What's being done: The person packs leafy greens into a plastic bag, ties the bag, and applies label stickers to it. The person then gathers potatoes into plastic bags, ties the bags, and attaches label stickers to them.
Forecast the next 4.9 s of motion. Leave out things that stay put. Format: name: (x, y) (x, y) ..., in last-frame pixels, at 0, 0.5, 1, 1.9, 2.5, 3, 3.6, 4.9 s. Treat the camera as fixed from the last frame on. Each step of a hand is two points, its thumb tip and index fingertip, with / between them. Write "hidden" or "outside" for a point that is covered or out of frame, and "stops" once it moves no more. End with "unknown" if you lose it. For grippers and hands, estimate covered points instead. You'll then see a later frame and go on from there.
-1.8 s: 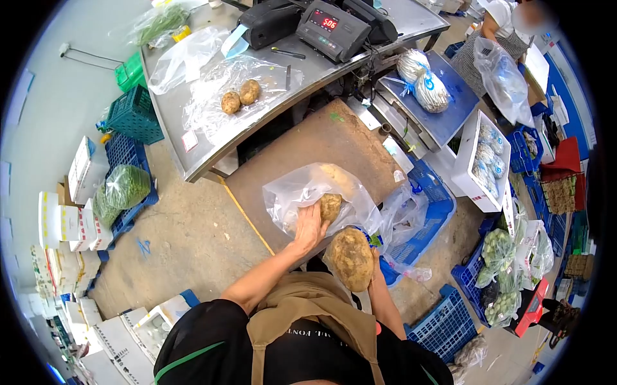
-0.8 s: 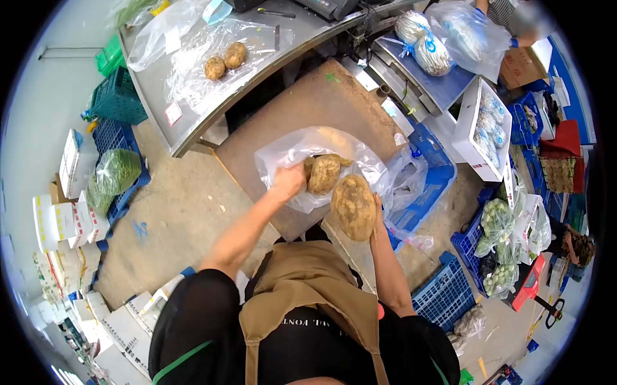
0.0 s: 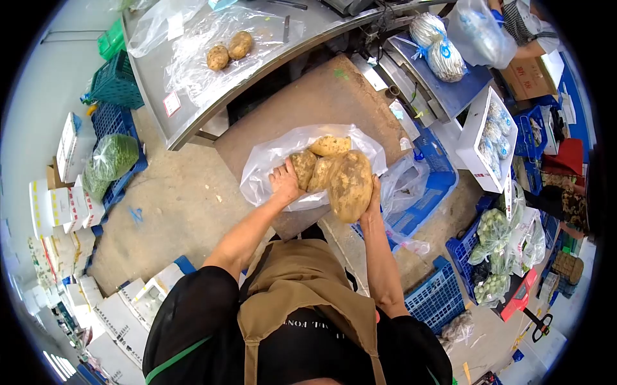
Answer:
clear plastic potato bag: (307, 166) (301, 162) (282, 156) (282, 156) (282, 156) (282, 156) (286, 170) (241, 212)
large oval brown potato: (350, 186) (371, 170) (306, 176) (262, 158) (262, 161) (262, 161) (268, 173) hidden
long mottled potato: (303, 168) (284, 166) (264, 150) (216, 190) (175, 68) (196, 53) stops
left hand: (306, 192)/(286, 159) (288, 172)/(282, 159) (264, 161)/(246, 139) (196, 214)/(207, 179) (179, 68)/(160, 64) (198, 60)/(182, 55) (265, 191)/(257, 183) (260, 209)/(268, 180)
right hand: (376, 174)/(355, 167) (397, 165)/(377, 154) (303, 161)/(308, 151) (258, 168)/(263, 143) (312, 208)/(318, 202) (315, 167)/(337, 147) (316, 193)/(320, 188) (290, 204)/(297, 167)

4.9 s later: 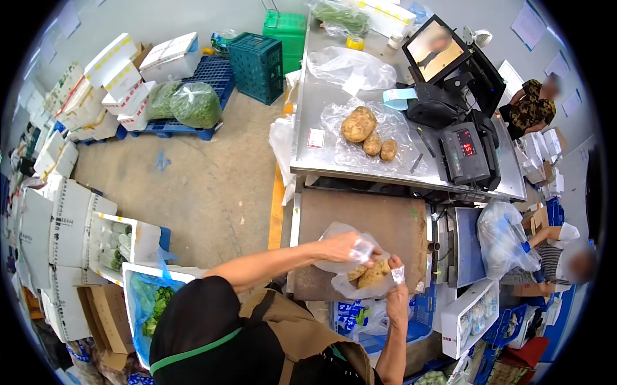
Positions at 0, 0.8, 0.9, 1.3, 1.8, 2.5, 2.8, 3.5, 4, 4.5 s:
red-bordered label sticker: (316, 138) (316, 138) (316, 138) (316, 138) (316, 138) (316, 138) (316, 138) (323, 138) (386, 253) (363, 319)
left hand: (367, 271)/(378, 257) (338, 228)/(339, 231) (347, 228)/(348, 232) (341, 218)/(346, 219) (378, 248)/(382, 244) (355, 226)/(356, 229) (352, 181)/(353, 173) (335, 152)/(332, 147) (387, 268)/(388, 252) (371, 318)/(373, 314)
right hand: (388, 280)/(394, 261) (387, 276)/(380, 281) (379, 277)/(374, 284) (375, 288)/(375, 300) (394, 246)/(385, 236) (356, 286)/(364, 287) (377, 289)/(383, 283) (357, 256)/(361, 250) (387, 276)/(388, 272) (379, 329)/(381, 325)

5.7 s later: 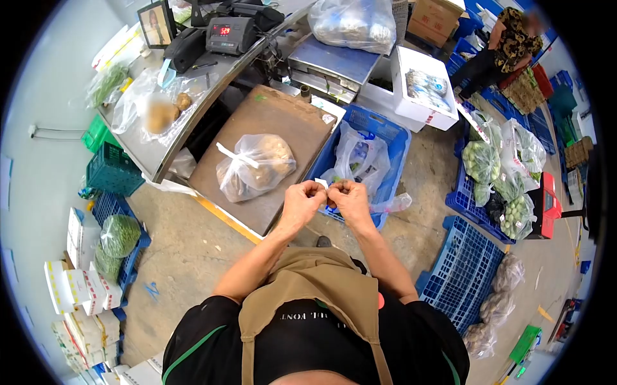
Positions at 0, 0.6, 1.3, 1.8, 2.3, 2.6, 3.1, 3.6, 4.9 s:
clear plastic potato bag: (255, 167) (255, 167) (255, 167) (255, 167) (261, 159) (265, 156) (264, 146) (254, 150) (246, 153)
red-bordered label sticker: (323, 187) (301, 176) (282, 146) (284, 152) (284, 152) (284, 152) (284, 152) (284, 152) (279, 150)
white label backing paper: hidden (294, 177) (253, 173) (256, 172) (271, 178) (272, 179) (276, 184) hidden hidden
left hand: (322, 193)/(322, 193) (289, 183)/(289, 185) (245, 178)/(243, 174) (249, 175)/(249, 170) (265, 178)/(266, 175) (271, 180)/(272, 177) (270, 188)/(268, 185) (237, 161)/(233, 157) (211, 143)/(218, 149)
right hand: (330, 190)/(328, 192) (312, 173)/(311, 175) (286, 149)/(287, 144) (314, 146)/(315, 143) (289, 172)/(291, 165) (290, 173)/(292, 167) (277, 187)/(274, 184) (320, 148)/(324, 143) (253, 168)/(241, 165)

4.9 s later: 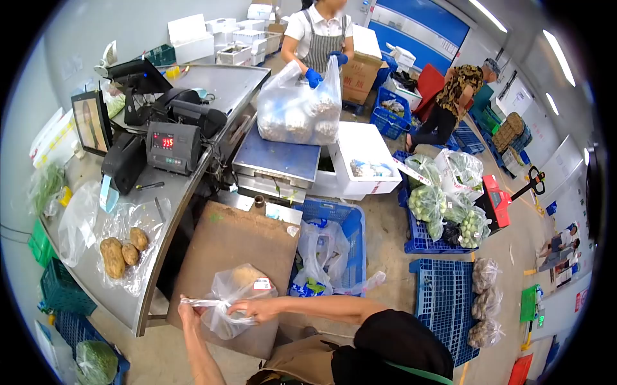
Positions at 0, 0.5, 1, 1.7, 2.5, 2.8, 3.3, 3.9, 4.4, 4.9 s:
clear plastic potato bag: (237, 300) (234, 303) (234, 303) (238, 304) (250, 297) stops
long mottled potato: (113, 257) (113, 257) (113, 257) (113, 257) (113, 257) (113, 257) (113, 257) (107, 258) (110, 255) (198, 302)
long pale potato with a dark spot: (247, 277) (245, 276) (248, 280) (244, 280) (243, 283) (230, 308) (173, 326) (92, 324) (86, 311) (97, 278)
left hand: (190, 292)/(199, 296) (236, 317)/(231, 300) (208, 322)/(205, 313) (238, 334)/(234, 330) (235, 283)/(231, 280) (215, 291)/(229, 293) (189, 355)/(164, 317) (90, 337)/(101, 315) (87, 326)/(97, 301) (91, 288)/(101, 270)
right hand: (253, 316)/(239, 316) (250, 298)/(247, 294) (261, 276)/(260, 274) (269, 304)/(264, 299) (243, 295)/(242, 280) (245, 309)/(225, 294) (184, 321)/(170, 322) (101, 275)/(97, 247) (99, 260)/(105, 245) (208, 301)/(204, 294)

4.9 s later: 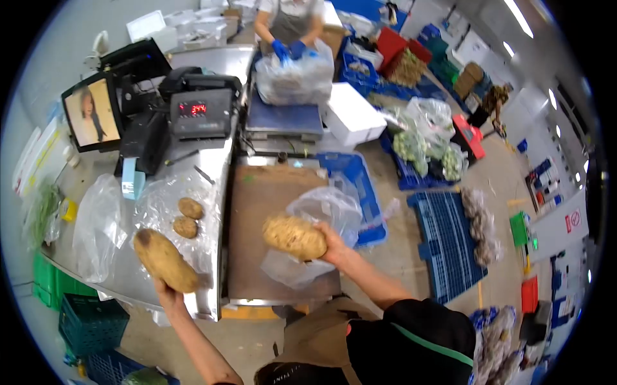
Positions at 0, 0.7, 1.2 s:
long mottled potato: (294, 237) (311, 222) (338, 222)
long pale potato with a dark spot: (166, 260) (178, 245) (211, 247)
left hand: (157, 279)/(160, 254) (179, 240)/(167, 245) (274, 270)/(253, 270)
right hand: (312, 224)/(298, 226) (321, 214)/(317, 218) (358, 251)/(351, 246)

